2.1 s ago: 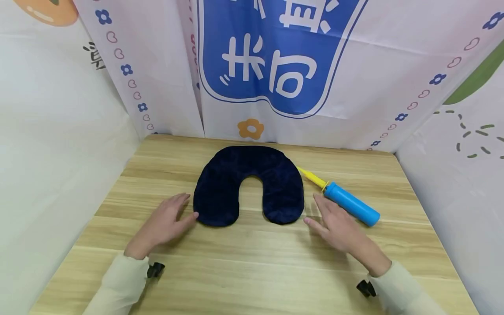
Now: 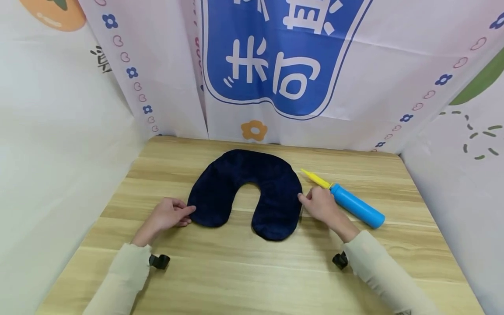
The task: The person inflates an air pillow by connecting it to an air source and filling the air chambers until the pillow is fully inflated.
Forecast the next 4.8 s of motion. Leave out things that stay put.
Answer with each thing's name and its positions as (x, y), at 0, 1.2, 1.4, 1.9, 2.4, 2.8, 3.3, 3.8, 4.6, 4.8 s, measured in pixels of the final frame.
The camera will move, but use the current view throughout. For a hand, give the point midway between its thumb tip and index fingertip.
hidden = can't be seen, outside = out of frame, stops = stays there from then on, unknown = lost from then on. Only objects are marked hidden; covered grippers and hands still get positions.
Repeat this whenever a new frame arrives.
navy U-shaped neck pillow: (251, 168) (258, 171) (259, 172) (261, 172) (269, 179) (270, 182) (275, 187) (273, 194) (267, 211) (263, 212)
left hand: (187, 209) (188, 195) (187, 198) (188, 189) (195, 191) (212, 228) (209, 224) (199, 232) (186, 213) (187, 225)
right hand: (296, 203) (299, 209) (298, 197) (296, 198) (301, 204) (294, 192) (294, 201) (290, 200) (285, 209) (285, 195)

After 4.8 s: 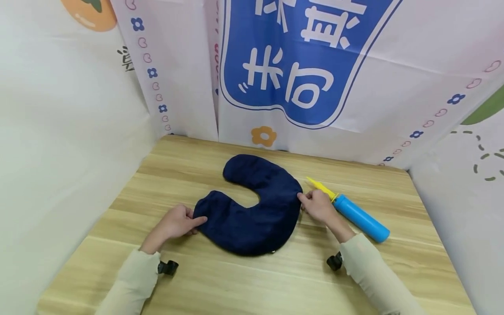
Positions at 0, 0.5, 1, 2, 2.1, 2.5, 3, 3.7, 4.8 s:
navy U-shaped neck pillow: (269, 215) (263, 219) (260, 219) (259, 206) (260, 206) (259, 205) (259, 204) (262, 194) (264, 192)
left hand: (195, 222) (194, 200) (199, 216) (218, 210) (225, 216) (240, 228) (240, 228) (245, 210) (248, 206)
right hand: (292, 201) (292, 207) (290, 209) (283, 210) (277, 216) (254, 234) (244, 239) (245, 217) (255, 214)

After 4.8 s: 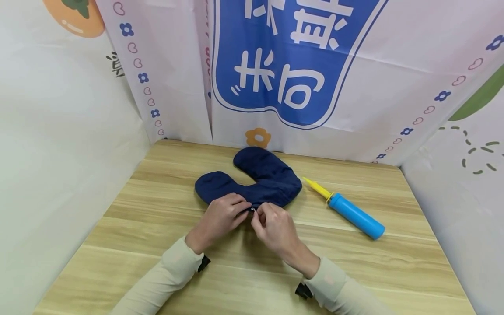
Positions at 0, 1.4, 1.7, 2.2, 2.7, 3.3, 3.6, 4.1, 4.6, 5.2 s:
navy U-shaped neck pillow: (259, 193) (256, 197) (255, 198) (254, 196) (250, 198) (245, 198) (244, 199) stops
left hand: (243, 209) (237, 215) (244, 217) (247, 214) (252, 216) (246, 212) (252, 209) (249, 211) (249, 212) (247, 216)
right hand: (250, 216) (266, 220) (261, 222) (269, 219) (264, 220) (271, 214) (268, 214) (274, 214) (280, 210) (283, 204)

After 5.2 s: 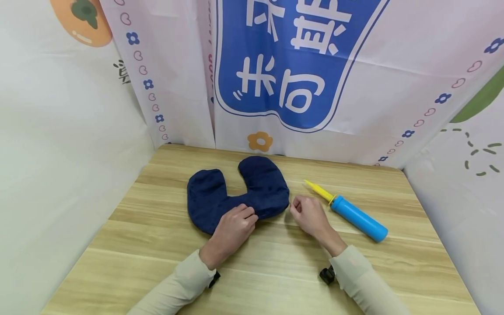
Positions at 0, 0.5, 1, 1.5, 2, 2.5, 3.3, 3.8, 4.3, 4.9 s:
navy U-shaped neck pillow: (243, 203) (243, 204) (242, 209) (242, 211) (242, 212) (244, 213) (244, 212) (244, 211) (245, 211) (248, 212)
left hand: (249, 219) (250, 224) (239, 231) (228, 231) (219, 229) (214, 221) (209, 213) (212, 212) (221, 209) (250, 213)
right hand: (286, 207) (285, 206) (276, 207) (274, 209) (277, 208) (280, 208) (277, 203) stops

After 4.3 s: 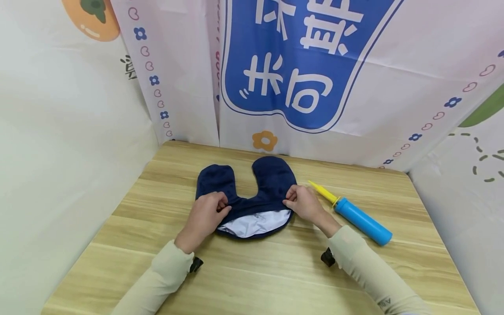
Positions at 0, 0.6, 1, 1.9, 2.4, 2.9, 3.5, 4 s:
blue hand pump with yellow nozzle: (355, 216) (355, 216) (355, 216) (355, 214) (348, 211) (345, 202) (333, 202) (315, 207)
left hand: (225, 208) (254, 213) (254, 213) (252, 213) (252, 214) (252, 217) (253, 221) (252, 223)
right hand: (279, 201) (282, 202) (306, 208) (358, 227) (350, 219) (343, 208) (332, 206) (314, 211)

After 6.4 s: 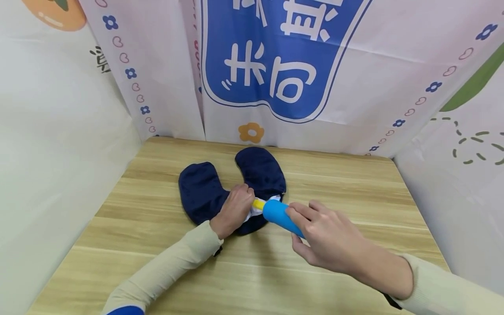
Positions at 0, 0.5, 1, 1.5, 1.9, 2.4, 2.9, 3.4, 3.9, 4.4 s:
navy U-shaped neck pillow: (238, 206) (237, 204) (236, 205) (235, 205) (233, 204) (230, 205) (231, 205) (228, 205) (225, 202) (218, 194)
blue hand pump with yellow nozzle: (282, 215) (288, 213) (292, 217) (283, 221) (284, 218) (287, 215) (277, 216) (294, 210) (285, 213) (277, 206)
left hand: (241, 196) (241, 201) (238, 200) (236, 196) (236, 199) (233, 197) (232, 198) (232, 197) (229, 194) (223, 186)
right hand: (283, 222) (289, 217) (295, 220) (285, 230) (285, 225) (290, 219) (278, 221) (297, 211) (289, 217) (280, 211)

